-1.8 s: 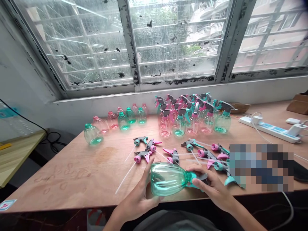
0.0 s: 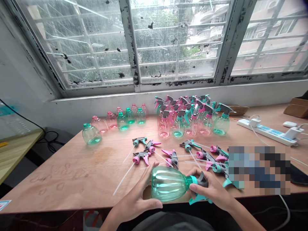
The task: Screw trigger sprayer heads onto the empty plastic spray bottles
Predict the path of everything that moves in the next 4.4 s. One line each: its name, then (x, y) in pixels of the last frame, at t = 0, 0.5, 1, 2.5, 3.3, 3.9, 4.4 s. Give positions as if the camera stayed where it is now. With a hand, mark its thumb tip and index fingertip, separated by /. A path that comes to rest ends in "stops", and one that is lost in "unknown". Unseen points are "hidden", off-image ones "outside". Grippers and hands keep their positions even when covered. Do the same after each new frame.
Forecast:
left hand: (162, 206)/(154, 162) (159, 195)/(156, 162) (161, 202)/(152, 160) (158, 198)/(151, 161) (160, 204)/(153, 161) (160, 202)/(154, 162) (160, 205)/(153, 161)

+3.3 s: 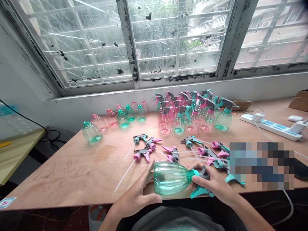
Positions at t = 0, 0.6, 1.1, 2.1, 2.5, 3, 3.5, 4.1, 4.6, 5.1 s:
right hand: (192, 177)/(192, 173) (192, 179)/(192, 174) (191, 184)/(191, 179) (190, 182)/(191, 176) (191, 180)/(192, 175) stops

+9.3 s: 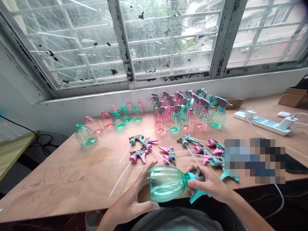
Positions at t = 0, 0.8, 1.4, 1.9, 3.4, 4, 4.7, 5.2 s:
left hand: (158, 205)/(153, 163) (157, 203)/(150, 161) (158, 204)/(150, 161) (157, 202)/(149, 159) (157, 201)/(149, 160) (157, 199)/(150, 160) stops

